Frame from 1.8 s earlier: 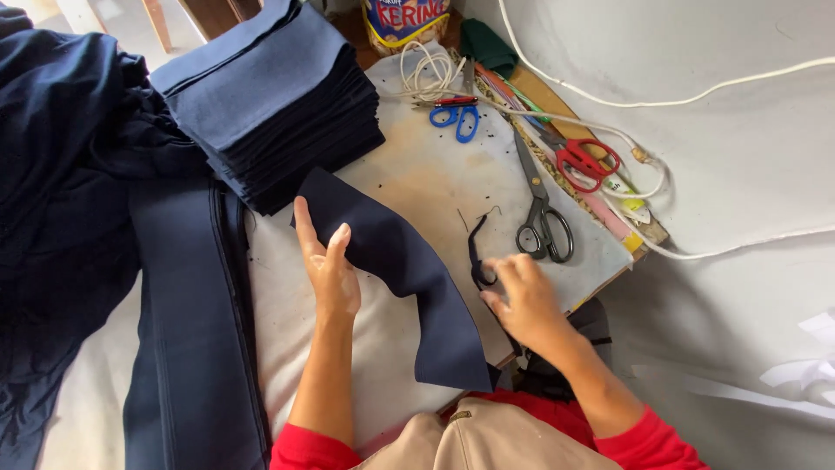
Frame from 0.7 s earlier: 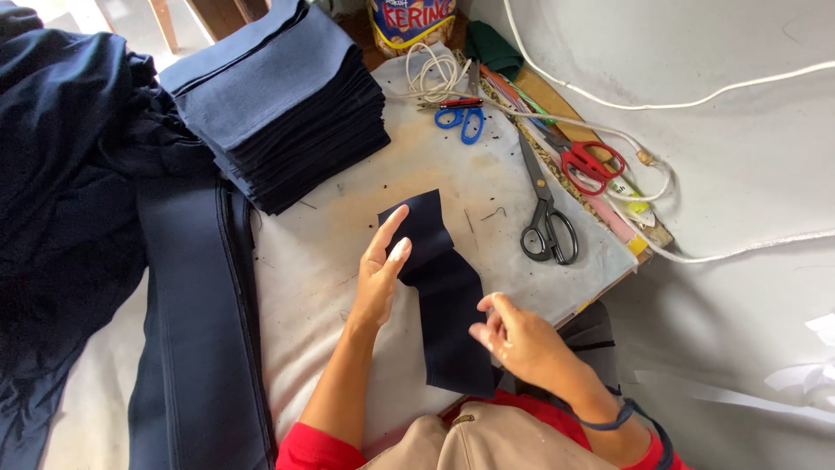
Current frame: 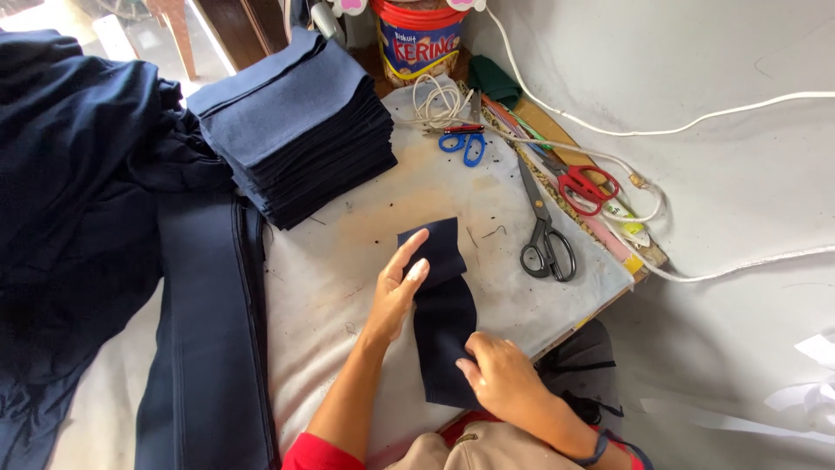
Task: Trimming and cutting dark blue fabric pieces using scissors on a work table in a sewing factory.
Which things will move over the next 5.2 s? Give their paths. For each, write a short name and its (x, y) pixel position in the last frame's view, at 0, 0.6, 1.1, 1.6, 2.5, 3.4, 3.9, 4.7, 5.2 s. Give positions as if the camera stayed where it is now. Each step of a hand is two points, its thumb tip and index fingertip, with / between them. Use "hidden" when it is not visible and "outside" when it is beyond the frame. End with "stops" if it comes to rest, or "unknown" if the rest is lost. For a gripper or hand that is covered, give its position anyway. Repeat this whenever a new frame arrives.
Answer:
dark blue fabric panel: (444, 311) (468, 307) (491, 339) (485, 328) (486, 330) (491, 332) (492, 342) (451, 285) (443, 285)
thin dark blue fabric scrap: (604, 441) (613, 412) (645, 426) (603, 385) (599, 379) (620, 377) (617, 384) (616, 372) (616, 387)
left hand: (426, 264)/(427, 234) (457, 283)/(479, 279) (467, 286)/(477, 267) (442, 288)/(422, 247) (446, 282)/(457, 261) (456, 290)/(460, 273) (475, 296)/(474, 283) (385, 249)/(386, 246) (383, 250)/(379, 241)
right hand: (462, 362)/(474, 358) (499, 312)/(492, 268) (521, 329)/(520, 333) (471, 282)/(475, 256) (477, 266)/(480, 247) (493, 268)/(495, 254) (484, 278)/(479, 282) (503, 264)/(503, 254) (499, 281)/(504, 276)

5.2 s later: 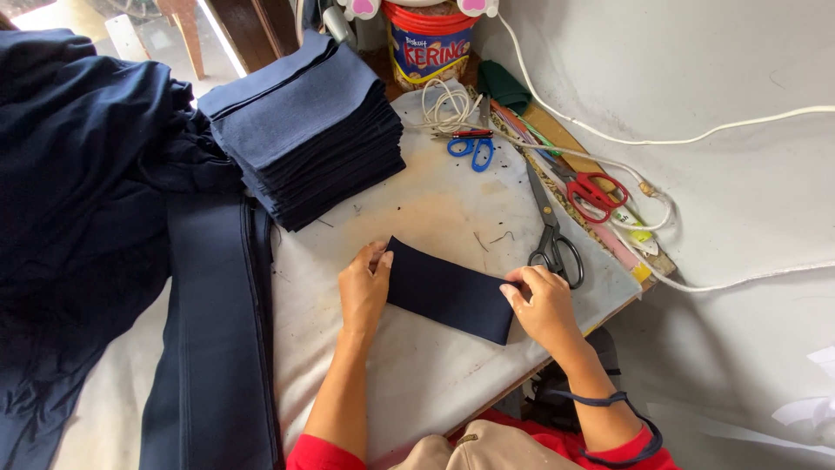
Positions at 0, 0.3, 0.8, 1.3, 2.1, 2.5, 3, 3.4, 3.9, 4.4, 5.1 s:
dark blue fabric panel: (447, 291) (447, 290) (429, 281) (430, 286) (425, 284) stops
thin dark blue fabric scrap: (621, 397) (614, 404) (617, 411) (618, 411) (636, 371) (682, 368) (735, 435) outside outside outside outside
large black tailor's scissors: (549, 225) (549, 225) (549, 225) (549, 225) (551, 223) (561, 232) (564, 300) (540, 350) (541, 352) (541, 355) (544, 342)
left hand: (388, 254)/(384, 245) (384, 252)/(383, 245) (491, 302)/(487, 291) (486, 315)/(489, 277) (491, 315)/(486, 303) (489, 308)/(487, 296) (487, 308)/(486, 297) (487, 308)/(491, 304) (483, 310)/(486, 306) (477, 319)/(481, 312) (480, 312)/(479, 309)
right hand: (503, 287)/(509, 283) (502, 289)/(509, 283) (499, 301)/(511, 283) (491, 307)/(500, 299) (538, 253)/(559, 244) (568, 272)/(579, 256) (561, 339)/(572, 345) (533, 414)/(570, 394) (535, 413)/(565, 383) (536, 416)/(573, 392) (543, 385)/(577, 395)

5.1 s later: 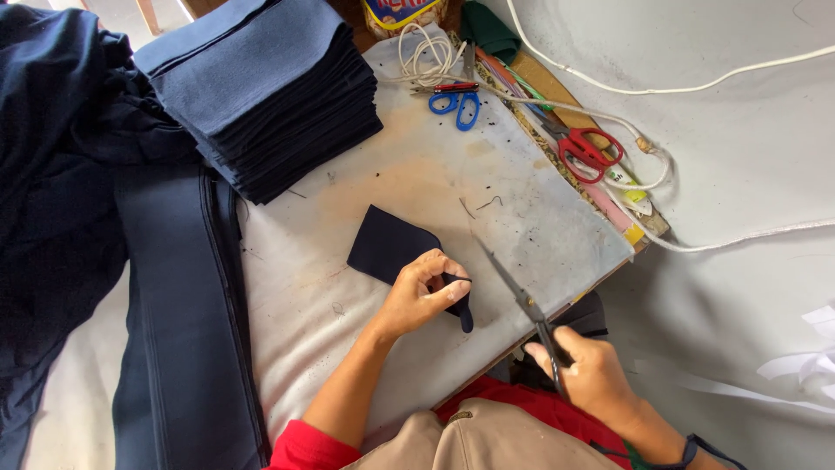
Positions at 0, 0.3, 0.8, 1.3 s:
dark blue fabric panel: (404, 255) (402, 256) (434, 242) outside
thin dark blue fabric scrap: (693, 444) (687, 354) (625, 324) (495, 105)
large black tailor's scissors: (532, 311) (534, 225) (504, 208) (504, 208)
left hand: (465, 285)/(465, 281) (466, 283)/(464, 275) (432, 246)/(421, 219) (410, 242)/(406, 221)
right hand: (531, 355)/(566, 364) (552, 273)/(557, 250) (476, 234)/(478, 223) outside

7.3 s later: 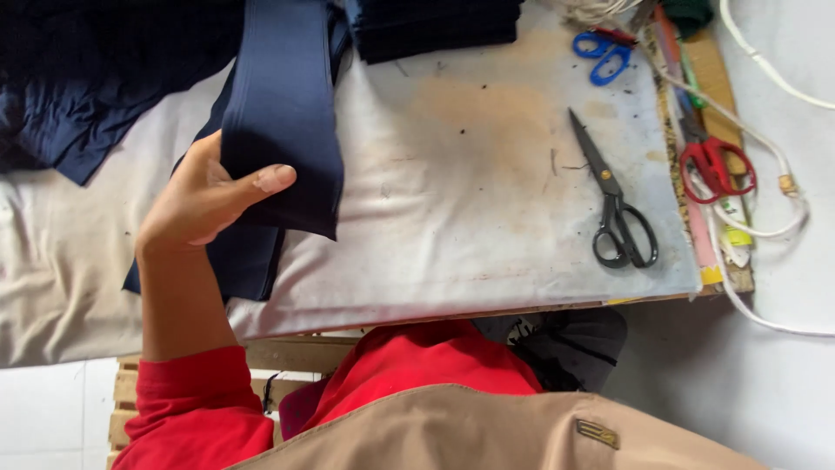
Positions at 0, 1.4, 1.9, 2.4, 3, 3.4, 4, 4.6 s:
dark blue fabric panel: (284, 91) (540, 146) (544, 146) (541, 146) (540, 146) (540, 144) (465, 262) (535, 110)
left hand: (289, 167)/(287, 147) (526, 169)/(521, 159) (533, 169)/(526, 161) (528, 169)/(521, 163) (527, 171)/(521, 163) (527, 167)/(519, 161) (411, 340)/(426, 334) (504, 206)/(494, 196)

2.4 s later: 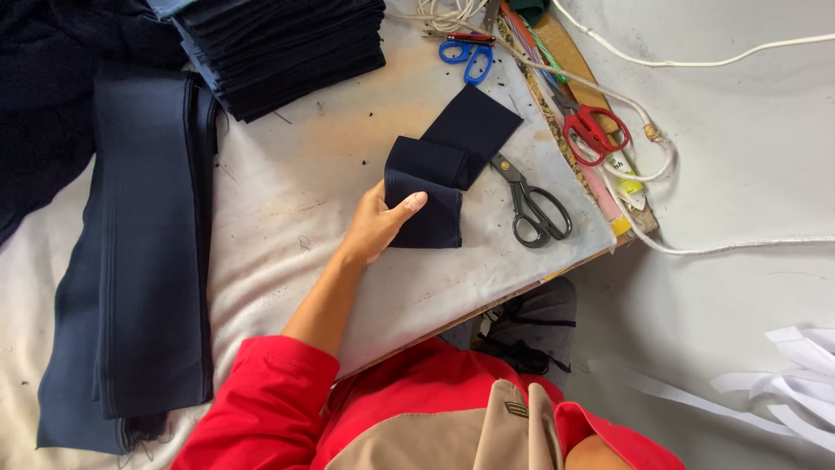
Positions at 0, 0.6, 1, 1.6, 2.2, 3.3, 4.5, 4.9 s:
large black tailor's scissors: (518, 184) (518, 184) (518, 184) (518, 184) (512, 179) (494, 334) (473, 322) (471, 322)
dark blue fabric panel: (433, 164) (432, 164) (431, 164) (398, 297) (417, 133) (426, 138) (436, 133) (436, 133)
left hand: (428, 190)/(421, 184) (428, 191)/(421, 184) (426, 188)/(419, 183) (359, 403)/(376, 386) (418, 230)/(409, 221) (441, 255)/(444, 247) (445, 259)/(450, 244) (446, 258)/(451, 244)
right hand: (549, 356)/(533, 369) (598, 422)/(549, 446) (575, 358)/(538, 380) (447, 224)/(434, 219) (510, 182)/(522, 170) (497, 385)/(483, 378) (478, 366)/(467, 382) (464, 361)/(478, 387)

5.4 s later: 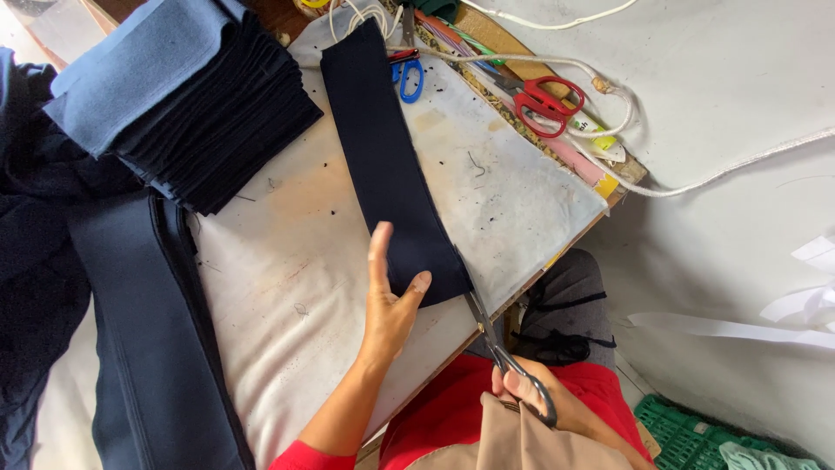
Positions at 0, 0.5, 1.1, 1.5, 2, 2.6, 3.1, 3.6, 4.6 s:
large black tailor's scissors: (492, 337) (485, 326) (482, 324) (479, 312) (480, 315) (469, 296) (467, 302) (463, 287) (525, 330)
dark blue fabric panel: (388, 166) (385, 168) (386, 168) (384, 168) (384, 166) (382, 164) (381, 168) (381, 169) (410, 221)
left hand: (422, 275)/(385, 228) (424, 276)/(409, 238) (425, 277)/(408, 237) (425, 277)/(407, 238) (422, 276)/(407, 237) (419, 281)/(409, 237) (418, 282)/(410, 239) (418, 283)/(410, 240) (410, 332)/(417, 334)
right hand: (501, 371)/(507, 396) (491, 354)/(497, 382) (485, 354)/(500, 382) (480, 331)/(491, 364) (477, 343)/(493, 371) (473, 312)/(481, 347) (468, 321)/(480, 353) (461, 302)/(475, 334) (536, 372)/(558, 394)

